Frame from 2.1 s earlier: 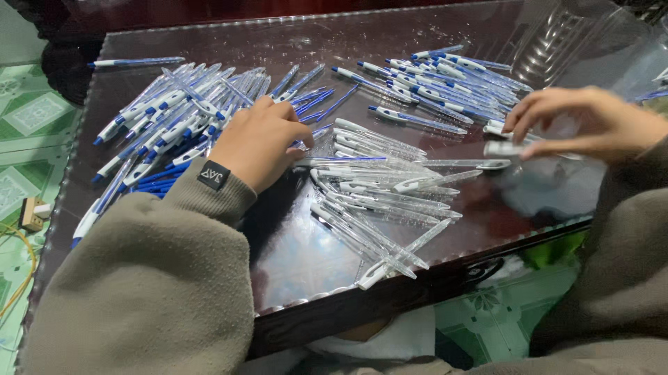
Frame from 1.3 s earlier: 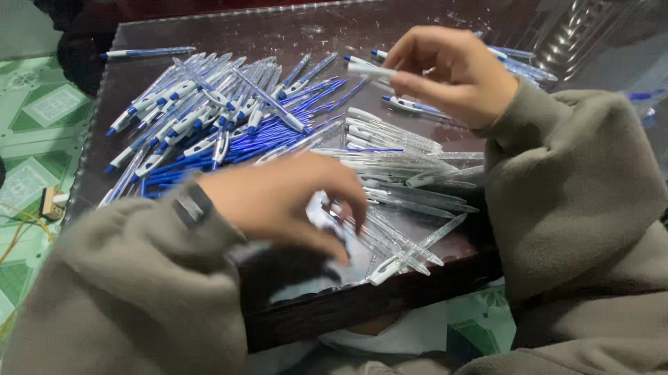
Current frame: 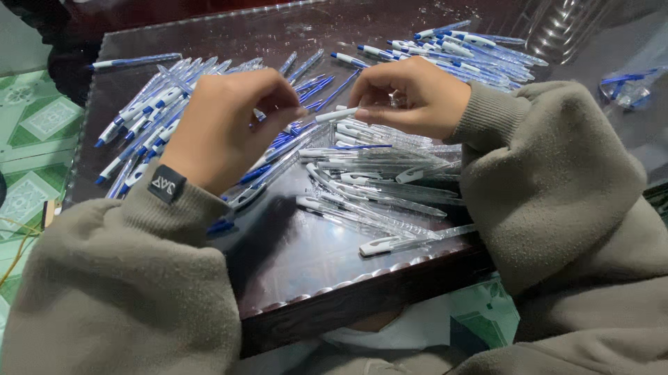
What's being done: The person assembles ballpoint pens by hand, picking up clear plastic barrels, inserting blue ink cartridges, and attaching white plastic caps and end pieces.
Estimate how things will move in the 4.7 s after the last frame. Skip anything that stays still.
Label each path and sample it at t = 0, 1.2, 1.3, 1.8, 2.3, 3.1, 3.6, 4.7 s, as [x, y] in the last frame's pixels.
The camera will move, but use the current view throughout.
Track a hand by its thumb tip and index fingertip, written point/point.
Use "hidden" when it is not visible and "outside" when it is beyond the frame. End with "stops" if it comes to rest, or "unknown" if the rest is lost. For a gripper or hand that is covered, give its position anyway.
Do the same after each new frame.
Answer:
clear pen barrel with white clip: [353, 111] [371, 62] [388, 51] [373, 71] [372, 73] [365, 82] [375, 72] [346, 104]
blue ink cartridge: [357, 147] [357, 147] [357, 147] [359, 148] hidden hidden [317, 114] [277, 46]
left hand: [306, 115]/[295, 114] [320, 111]/[316, 110] [335, 141]/[328, 136] [343, 159]/[331, 150] [336, 143]/[332, 139] [341, 165]/[323, 161] [296, 118]/[295, 109] [305, 71]/[292, 53]
right hand: [355, 116]/[352, 114] [372, 60]/[363, 66] [385, 41]/[372, 52] [369, 61]/[360, 76] [366, 63]/[359, 79] [360, 78]/[351, 87] [372, 72]/[379, 80] [344, 103]/[347, 118]

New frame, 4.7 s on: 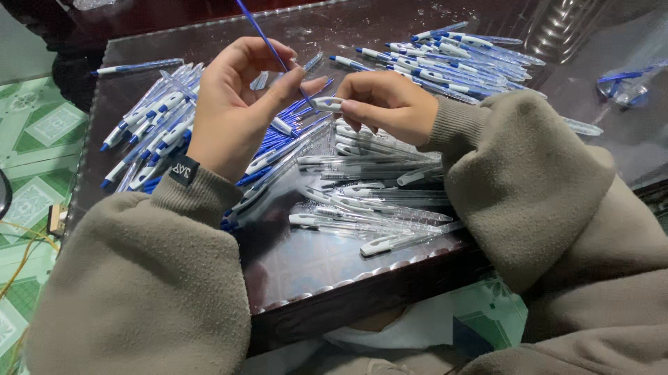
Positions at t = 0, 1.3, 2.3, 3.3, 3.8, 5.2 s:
clear pen barrel with white clip: [342, 105] [360, 90] [345, 121] hidden hidden [372, 58]
blue ink cartridge: [273, 50] [290, 81] hidden hidden hidden hidden
blue pen end piece: hidden hidden [238, 177] [277, 122] [276, 123] [332, 56]
left hand: [301, 74]/[288, 56] [309, 73]/[325, 55] [242, 193]/[230, 184] [254, 134]/[246, 129] [255, 133]/[249, 127] [298, 128]/[281, 117]
right hand: [341, 105]/[344, 119] [344, 100]/[322, 51] [341, 122]/[312, 118] [343, 113]/[312, 112] [341, 115]/[311, 114] [375, 71]/[368, 70]

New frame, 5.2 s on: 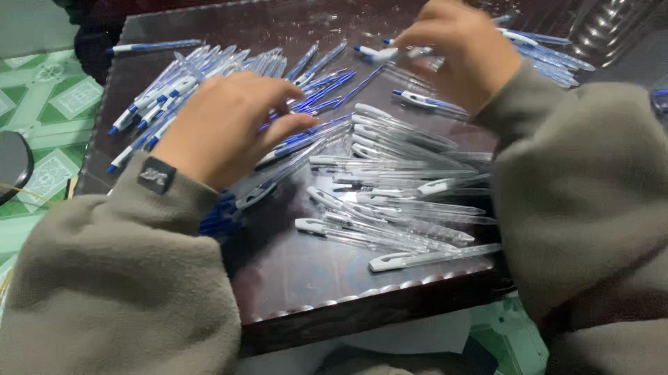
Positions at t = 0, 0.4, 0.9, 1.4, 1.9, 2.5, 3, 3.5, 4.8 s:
clear pen barrel with white clip: [402, 53] [456, 54] hidden hidden hidden hidden hidden hidden hidden
clear pen barrel with white clip: [399, 123] [399, 123] [390, 120] [391, 90] [385, 111] [381, 110] [383, 86] [377, 94] [367, 126]
blue ink cartridge: hidden hidden hidden hidden hidden hidden hidden [277, 128] [323, 116]
blue pen end piece: [359, 49] [420, 42] hidden hidden hidden hidden hidden hidden hidden
left hand: [316, 126]/[299, 112] [299, 129]/[275, 124] [314, 148]/[313, 136] [323, 146]/[316, 140] [324, 134]/[319, 130] [339, 120]/[329, 115] [259, 143]/[250, 138] [254, 132]/[242, 128] [342, 138]/[313, 111]
right hand: [404, 68]/[396, 67] [427, 78]/[429, 62] [399, 124]/[397, 117] [412, 96]/[400, 91] [388, 120]/[386, 116] [379, 123]/[367, 119] [380, 95]/[371, 100] [379, 104]/[375, 112] [355, 141]/[326, 121]

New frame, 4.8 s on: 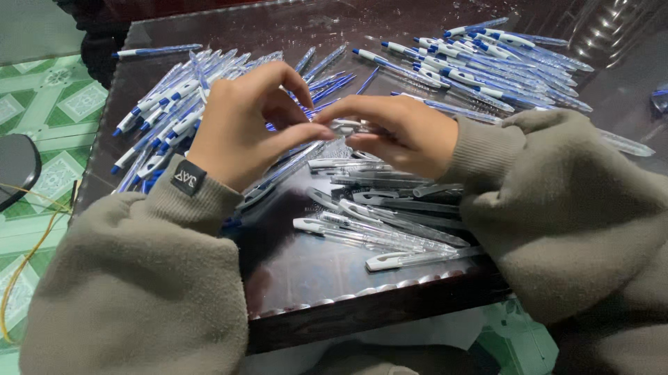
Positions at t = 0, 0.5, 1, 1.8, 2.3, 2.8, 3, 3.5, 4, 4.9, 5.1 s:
clear pen barrel with white clip: [360, 127] [358, 126] [358, 131] [343, 126] [342, 122] [343, 128] [345, 131] [446, 58] hidden hidden hidden
blue pen end piece: hidden [229, 173] [279, 140] [307, 127] [309, 125] [316, 131] [319, 133] [411, 55] hidden hidden hidden
left hand: [335, 139]/[306, 112] [225, 181]/[227, 169] [272, 148]/[271, 139] [295, 132]/[295, 125] [337, 146]/[304, 123] [323, 140]/[291, 143] [329, 141]/[294, 146] [313, 130]/[284, 119] [306, 133]/[290, 128] [307, 139]/[292, 129] [307, 139]/[291, 132]
right hand: [349, 142]/[320, 122] [352, 138]/[317, 127] [352, 142]/[318, 130] [359, 128]/[322, 119] [353, 133]/[332, 105] [353, 137]/[334, 112] [355, 139]/[333, 114] [436, 64]/[439, 51] [418, 112]/[417, 92] [423, 110]/[425, 105] [424, 107]/[422, 111]

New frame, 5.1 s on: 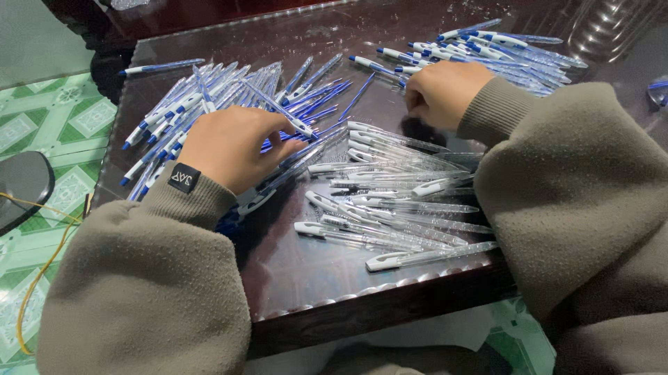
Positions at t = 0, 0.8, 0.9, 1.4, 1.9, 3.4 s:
clear pen barrel with white clip: [449, 183] [449, 183] [449, 183] [442, 169] [408, 152] [394, 112]
left hand: [303, 143]/[289, 137] [354, 158]/[347, 157] [355, 164]/[348, 164] [354, 162]/[350, 166] [359, 152]/[351, 154] [268, 150]/[260, 148]
right hand: [418, 108]/[416, 112] [369, 161]/[360, 157] [383, 172]/[374, 161] [424, 185]/[416, 166] [394, 168]/[387, 149] [377, 119]/[372, 113]

